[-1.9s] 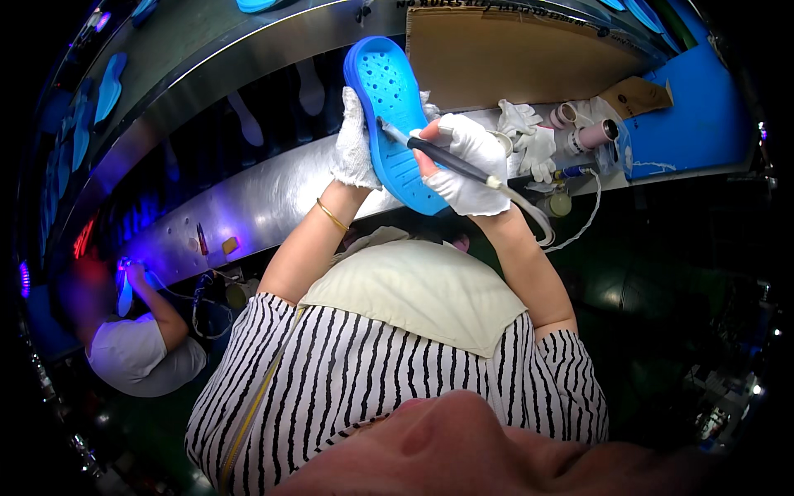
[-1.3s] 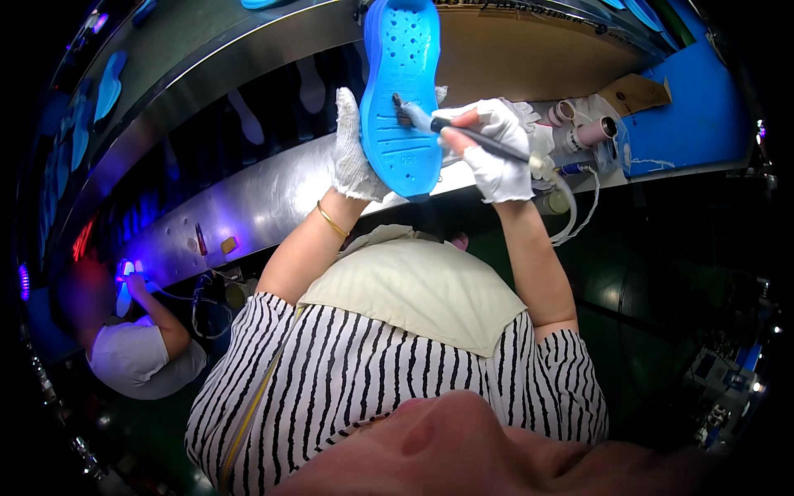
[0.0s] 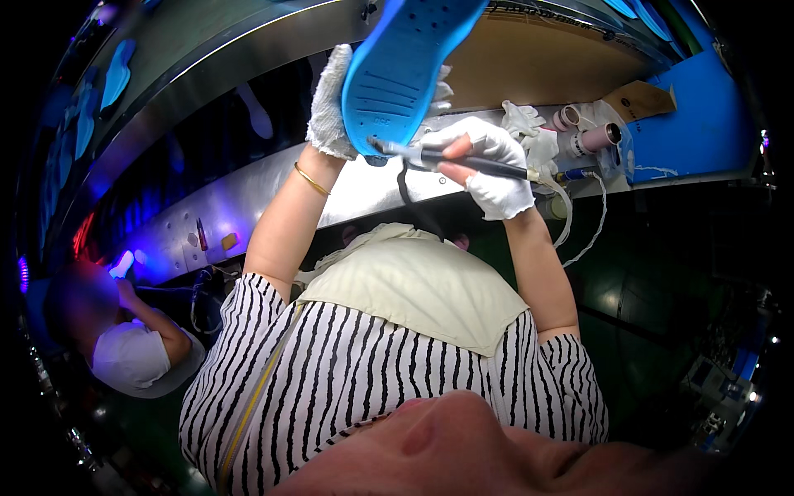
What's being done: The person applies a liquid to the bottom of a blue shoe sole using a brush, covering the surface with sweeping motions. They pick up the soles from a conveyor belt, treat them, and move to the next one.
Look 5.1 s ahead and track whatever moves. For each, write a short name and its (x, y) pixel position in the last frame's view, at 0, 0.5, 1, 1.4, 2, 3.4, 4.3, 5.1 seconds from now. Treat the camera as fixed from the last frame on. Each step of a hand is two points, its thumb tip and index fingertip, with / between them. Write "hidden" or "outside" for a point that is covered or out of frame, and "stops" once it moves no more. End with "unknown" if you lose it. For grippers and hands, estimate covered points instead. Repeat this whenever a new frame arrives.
blue shoe sole: (403, 64) (431, 86) (431, 118) (429, 90) (419, 95) (328, 26) outside outside
blue shoe sole: (118, 73) (118, 73) (118, 73) (118, 73) (118, 73) (118, 73) (118, 73) (349, 175)
black-handled brush with hose: (453, 160) (430, 155) (486, 138) (488, 141) (449, 159) (491, 108) (440, 110) (452, 125)
left hand: (336, 44)/(422, 49) (402, 55)/(417, 80) (422, 79)/(429, 95) (382, 62)/(421, 84) (374, 87)/(427, 90) (229, 30)/outside (121, 104)/(114, 101) (269, 107)/(347, 94)
right hand: (438, 173)/(445, 161) (422, 170)/(420, 159) (458, 159)/(457, 151) (464, 151)/(467, 142) (423, 154)/(428, 146) (472, 114)/(476, 102) (421, 122)/(426, 104) (423, 127)/(438, 109)

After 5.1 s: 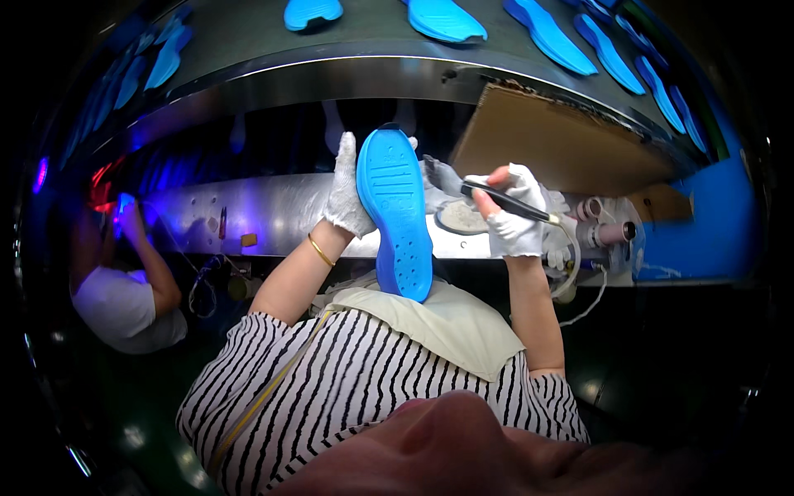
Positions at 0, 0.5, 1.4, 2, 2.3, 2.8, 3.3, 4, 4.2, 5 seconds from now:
blue shoe sole: (396, 213) (440, 203) (422, 207) (397, 131) (392, 119) (452, 138) (437, 149) (382, 150) (413, 189) (434, 183)
black-handled brush with hose: (496, 196) (477, 193) (472, 228) (472, 215) (476, 212) (471, 219) (462, 217) (509, 201) (501, 200) (478, 224)
left hand: (344, 129)/(413, 141) (400, 136)/(450, 142) (388, 174)/(433, 184) (335, 128)/(438, 113) (318, 127)/(436, 100) (405, 128)/(470, 121) (452, 109)/(458, 120) (363, 102)/(418, 123) (399, 149)/(438, 160) (405, 137)/(460, 145)
right hand: (472, 191)/(489, 179) (459, 180)/(473, 172) (454, 226)/(462, 220) (449, 218)/(460, 209) (459, 217)/(469, 203) (451, 228)/(458, 221) (447, 228)/(451, 219) (490, 203)/(503, 194) (481, 195)/(495, 190) (459, 217)/(468, 205)

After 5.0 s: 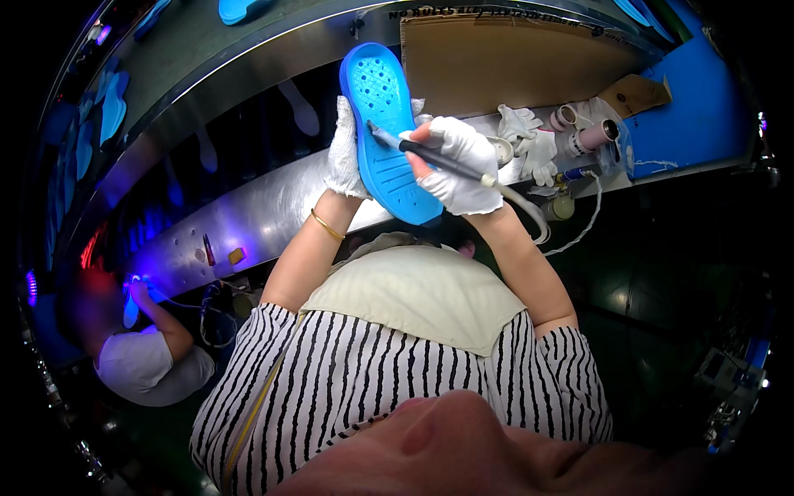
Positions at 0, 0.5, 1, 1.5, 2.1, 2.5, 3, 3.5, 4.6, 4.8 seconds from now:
blue shoe sole: (386, 134) (364, 116) (371, 80) (364, 78) (364, 76) (417, 89) (422, 127) (406, 96) (416, 131) (421, 132)
black-handled brush with hose: (434, 156) (423, 177) (427, 174) (433, 157) (434, 175) (418, 163) (450, 150) (457, 145) (451, 141) (501, 102)
left hand: (337, 98)/(397, 88) (310, 86)/(386, 79) (303, 91)/(386, 64) (294, 86)/(377, 56) (295, 58)/(387, 46) (366, 63)/(391, 82) (405, 86)/(415, 106) (351, 82)/(414, 83) (363, 119)/(417, 117) (366, 116)/(437, 123)
right hand: (413, 155)/(417, 140) (403, 182)/(406, 169) (404, 187)/(412, 173) (414, 165)/(419, 155) (421, 187)/(427, 170) (402, 178)/(404, 170) (432, 172)/(429, 168) (433, 154)/(437, 143) (427, 140)/(434, 132) (476, 90)/(486, 82)

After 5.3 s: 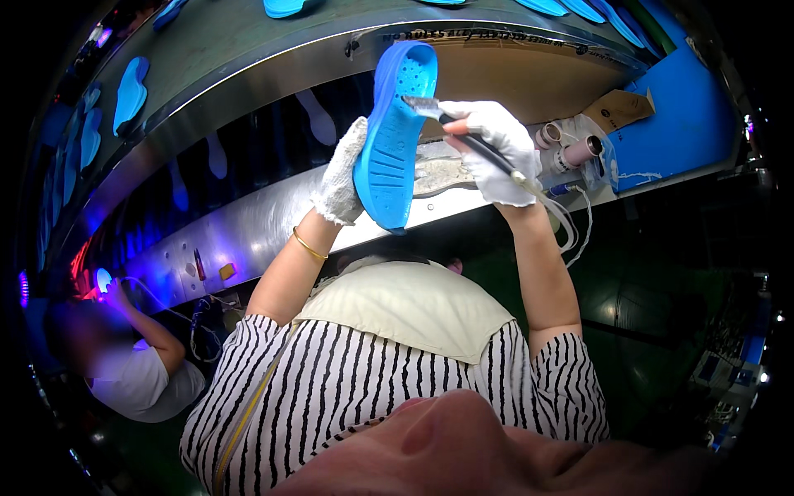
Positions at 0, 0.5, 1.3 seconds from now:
blue shoe sole: (393, 136) (373, 106) (162, 49)
black-handled brush with hose: (469, 139) (439, 179) (466, 149)
left hand: (359, 121)/(394, 124) (333, 98)/(376, 91) (161, 69)/(196, 54)
right hand: (452, 141)/(452, 131) (432, 185)/(426, 174) (449, 157)/(449, 142)

